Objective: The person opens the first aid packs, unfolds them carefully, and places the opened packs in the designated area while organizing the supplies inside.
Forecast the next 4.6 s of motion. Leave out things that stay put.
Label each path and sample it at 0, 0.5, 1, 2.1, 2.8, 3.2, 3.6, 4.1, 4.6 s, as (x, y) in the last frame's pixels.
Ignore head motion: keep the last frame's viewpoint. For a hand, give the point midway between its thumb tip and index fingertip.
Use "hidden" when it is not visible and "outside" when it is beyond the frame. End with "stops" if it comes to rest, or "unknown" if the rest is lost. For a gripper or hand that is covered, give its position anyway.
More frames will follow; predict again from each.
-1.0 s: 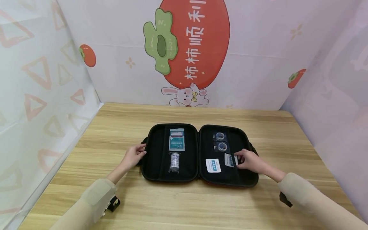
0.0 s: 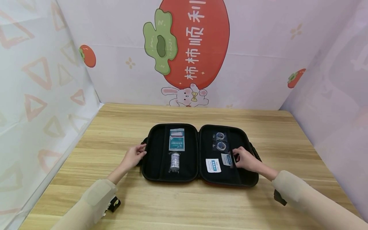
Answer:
right hand: (230, 161) (228, 159) (228, 159) (227, 162) (235, 159) (235, 154) (225, 160) (215, 165) (212, 167)

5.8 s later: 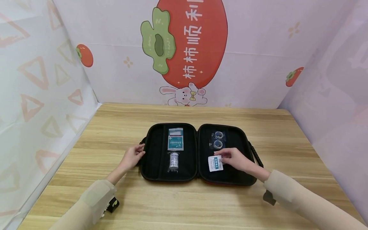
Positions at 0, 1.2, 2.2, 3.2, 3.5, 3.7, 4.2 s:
white and teal wipe packet: (216, 164) (243, 160) (241, 166) (230, 169) (229, 169) (229, 170) (226, 170)
right hand: (219, 158) (248, 155) (245, 162) (237, 165) (234, 165) stops

